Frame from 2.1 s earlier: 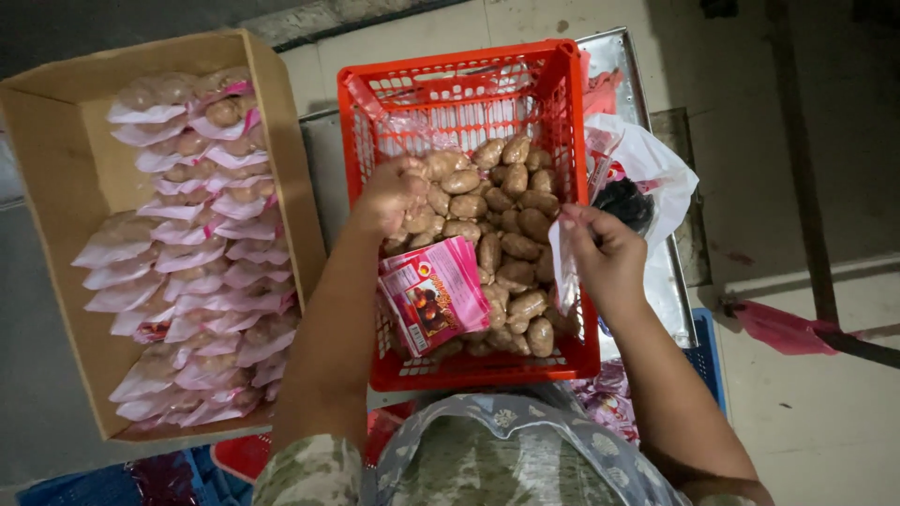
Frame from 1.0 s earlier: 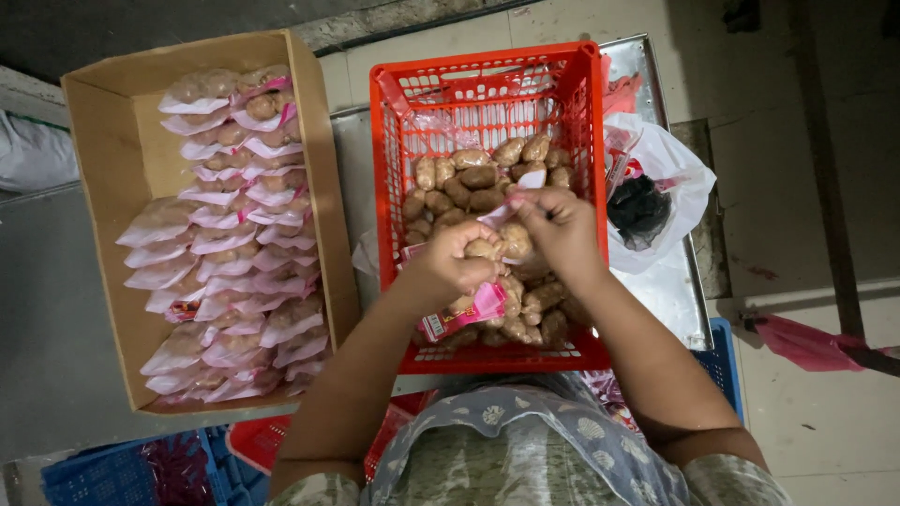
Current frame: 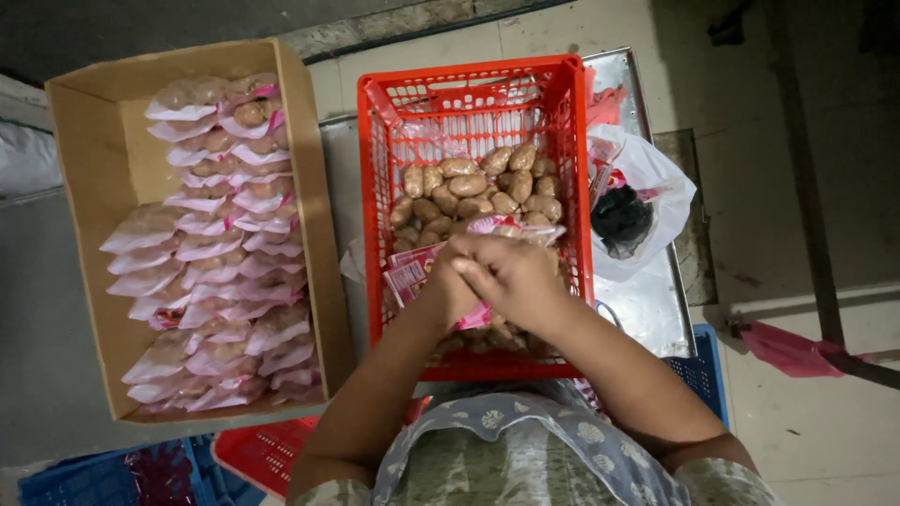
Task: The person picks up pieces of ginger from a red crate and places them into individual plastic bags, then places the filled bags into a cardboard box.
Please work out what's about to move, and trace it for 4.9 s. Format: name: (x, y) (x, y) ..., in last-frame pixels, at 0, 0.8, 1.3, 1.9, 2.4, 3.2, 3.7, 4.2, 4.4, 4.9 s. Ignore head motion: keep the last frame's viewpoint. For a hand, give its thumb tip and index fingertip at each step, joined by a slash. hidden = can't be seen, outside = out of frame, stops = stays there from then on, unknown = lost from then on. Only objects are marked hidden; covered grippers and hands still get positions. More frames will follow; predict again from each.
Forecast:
pink and clear plastic bag: (509, 233) (492, 227) (505, 241) (495, 231) (482, 237) (516, 255) (543, 235) (549, 243) (550, 237) (544, 258)
handful of wrapped ginger pieces: (484, 247) (493, 235) (500, 242) (491, 238) (485, 240) (516, 250) (528, 233) (533, 238) (534, 234) (531, 251)
left hand: (471, 223)/(490, 214) (478, 232)/(481, 222) (466, 278)/(482, 242) (475, 259)/(470, 253) (470, 270)/(466, 270) (464, 225)/(470, 204) (543, 229)/(474, 186) (504, 221)/(491, 213) (490, 228)/(467, 205) (490, 227)/(496, 223)
right hand: (464, 255)/(464, 249) (480, 241)/(485, 223) (512, 222)/(501, 223) (511, 220)/(495, 236) (511, 221)/(477, 231) (541, 225)/(510, 219) (544, 219)/(522, 212) (545, 225)/(521, 217) (564, 215)/(529, 206) (549, 232)/(525, 226)

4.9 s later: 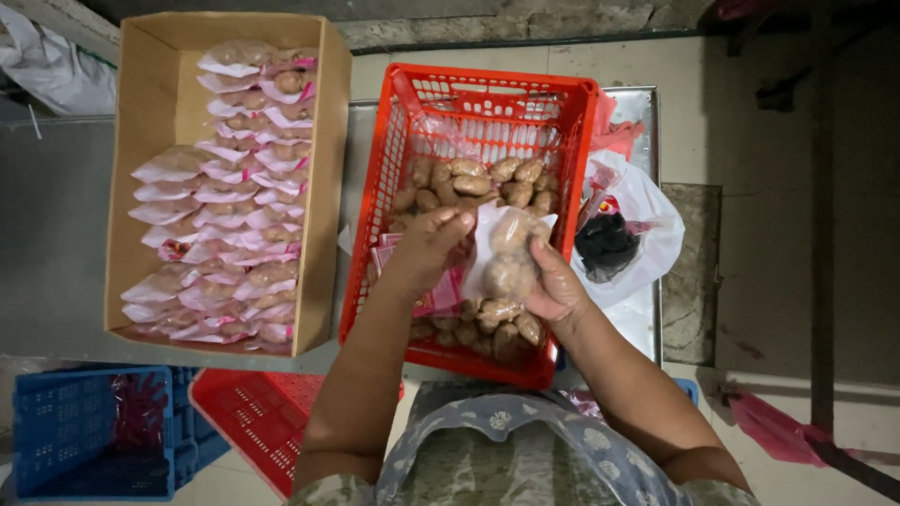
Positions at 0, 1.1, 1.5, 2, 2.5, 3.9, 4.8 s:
pink and clear plastic bag: (506, 253) (481, 252) (412, 254) (171, 183) (183, 150) (172, 146) (172, 146)
handful of wrapped ginger pieces: (509, 254) (484, 253) (414, 256) (169, 179) (181, 143) hidden hidden
flat pink printed bag: hidden hidden hidden hidden hidden (442, 285) (451, 270)
left hand: (471, 220)/(479, 218) (471, 217)/(472, 219) (382, 218)/(381, 220) (129, 175)/(126, 186) (178, 169)/(182, 168) (440, 270)/(445, 258) (461, 286)/(458, 280)
right hand: (533, 242)/(513, 233) (491, 216)/(484, 216) (458, 218)/(426, 212) (476, 221)/(472, 210) (491, 247)/(491, 238) (477, 287)/(476, 294) (474, 281)/(485, 283)

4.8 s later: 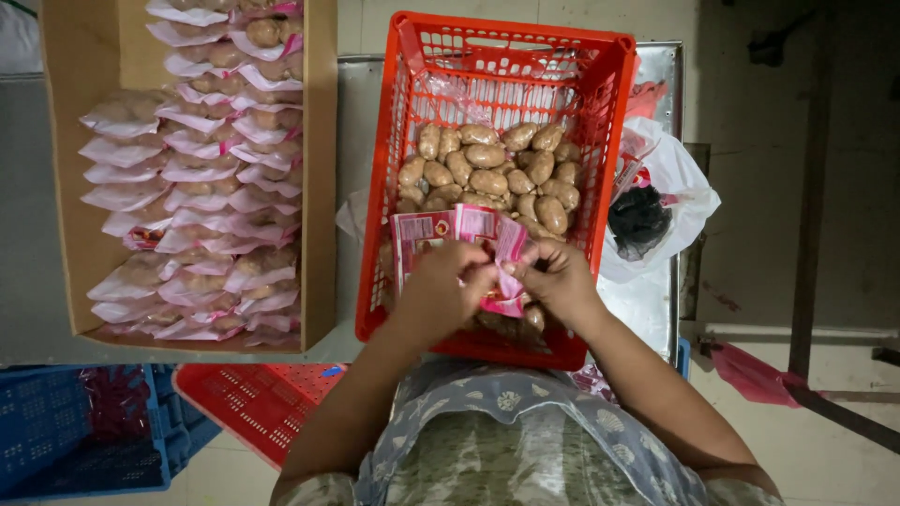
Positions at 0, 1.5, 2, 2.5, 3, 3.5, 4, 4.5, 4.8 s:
pink and clear plastic bag: (495, 260) (616, 201) (507, 273) (511, 259) (545, 239) (621, 211) (620, 244) (603, 246) (614, 223)
handful of wrapped ginger pieces: hidden hidden hidden hidden hidden (472, 145) (483, 135) (484, 33) (484, 92)
flat pink printed bag: (475, 253) (446, 248) (433, 214) stops
left hand: (494, 274)/(488, 267) (423, 282)/(404, 221) (513, 284)/(504, 277) (505, 270)/(496, 237) (518, 257)/(525, 213) (481, 163)/(480, 153) (499, 149)/(493, 143) (505, 54)/outside (489, 143)/(493, 64)
right hand: (503, 265)/(515, 267) (635, 199)/(646, 218) (492, 286)/(508, 292) (521, 271)/(530, 254) (569, 237)/(571, 226) (666, 219)/(671, 208) (675, 244)/(672, 233) (655, 234)/(645, 220) (648, 207)/(641, 192)

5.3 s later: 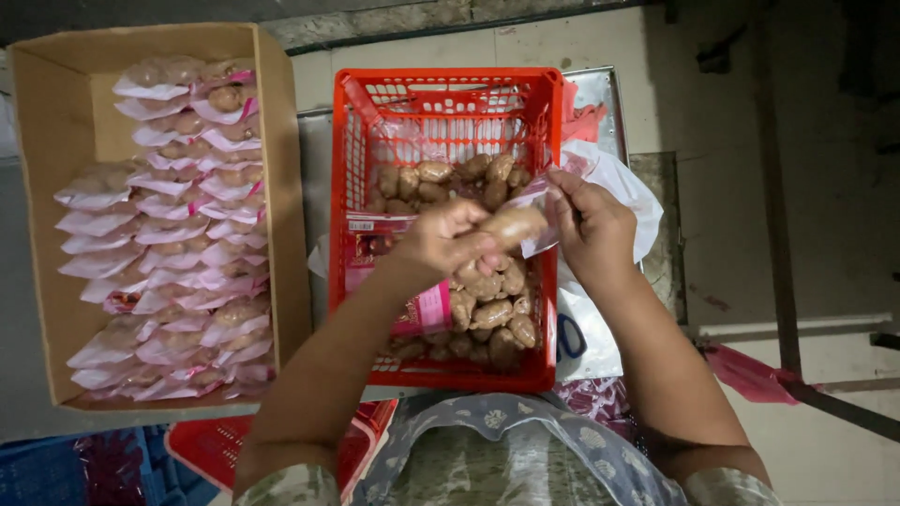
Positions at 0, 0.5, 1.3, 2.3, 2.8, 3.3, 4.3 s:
pink and clear plastic bag: (541, 211) (535, 211) (514, 235) (510, 232) (507, 251) (512, 262) (489, 275)
handful of wrapped ginger pieces: (503, 231) (502, 292) (498, 246) (495, 244) (498, 246) (503, 259) (492, 269)
left hand: (490, 238)/(488, 226) (515, 264)/(524, 263) (480, 246)/(479, 231) (486, 276)/(477, 233) (485, 250)/(481, 220) (491, 270)/(490, 243) (485, 259)/(478, 241)
right hand: (554, 193)/(551, 179) (521, 215)/(518, 215) (475, 255)/(470, 250) (508, 239)/(514, 211) (499, 272)/(500, 234) (506, 257)/(507, 233) (483, 301)/(482, 239)

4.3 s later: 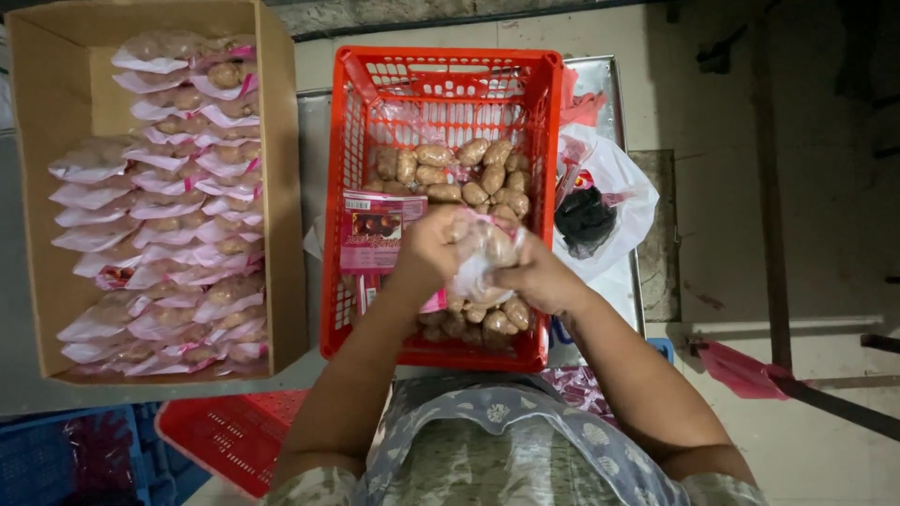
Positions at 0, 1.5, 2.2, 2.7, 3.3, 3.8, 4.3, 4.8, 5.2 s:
pink and clear plastic bag: (484, 256) (505, 235) (509, 225) (509, 231) (506, 240) (491, 245) (484, 244) (482, 233) (483, 230)
handful of wrapped ginger pieces: (487, 250) (504, 235) (505, 224) (503, 226) (502, 237) (487, 243) (481, 244) (475, 234) (479, 231)
left hand: (480, 241)/(473, 222) (469, 253)/(489, 243) (496, 239)/(483, 237) (480, 236)/(481, 230) (483, 262)/(472, 265) (474, 237)/(456, 228) (458, 195)/(464, 200) (454, 182)/(457, 196) (450, 186)/(456, 191)
right hand: (477, 282)/(478, 220) (514, 227)/(501, 217) (521, 211)/(494, 213) (527, 213)/(498, 216) (524, 224)/(496, 217) (495, 249)/(491, 220) (476, 256)/(479, 199) (474, 254)/(471, 238) (463, 254)/(465, 244)

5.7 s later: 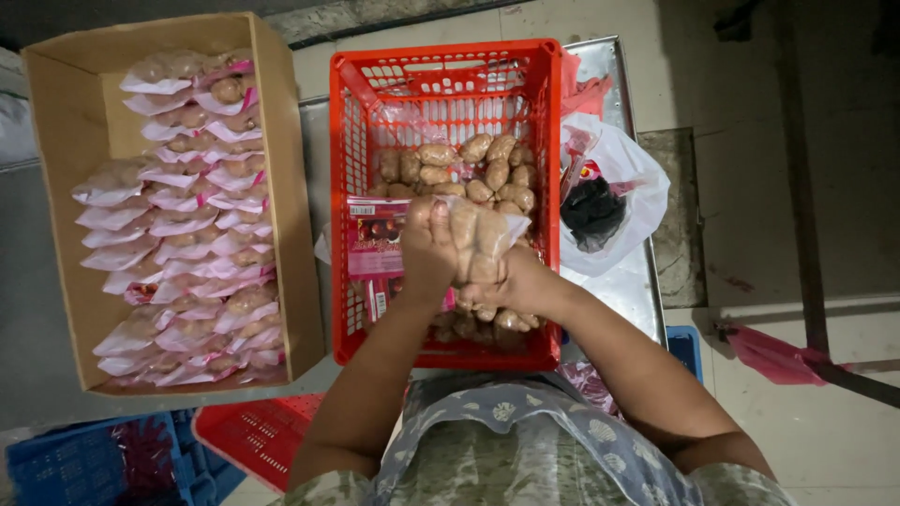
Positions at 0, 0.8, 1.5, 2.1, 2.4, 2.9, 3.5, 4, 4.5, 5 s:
pink and clear plastic bag: (482, 242) (481, 274) (483, 249) (468, 235) (425, 218) (364, 232) (335, 243) (303, 269) (87, 259) (111, 158)
handful of wrapped ginger pieces: (478, 243) (482, 278) (481, 259) (468, 247) (426, 229) (372, 243) (340, 247) (304, 275) (98, 261) (113, 148)
left hand: (444, 205)/(448, 204) (483, 233)/(484, 224) (457, 235)/(449, 237) (445, 234)/(438, 227) (387, 219)/(375, 200) (341, 287)/(336, 264) (320, 219)/(311, 215) (275, 243)/(287, 249) (38, 246)/(54, 251) (106, 137)/(110, 172)
right hand: (469, 283)/(480, 274) (472, 261)/(471, 246) (496, 214)/(496, 221) (512, 198)/(490, 179) (460, 216)/(425, 209) (389, 217)/(378, 217) (318, 240)/(330, 227) (295, 257)/(300, 232) (454, 225)/(460, 211) (484, 249)/(491, 244)

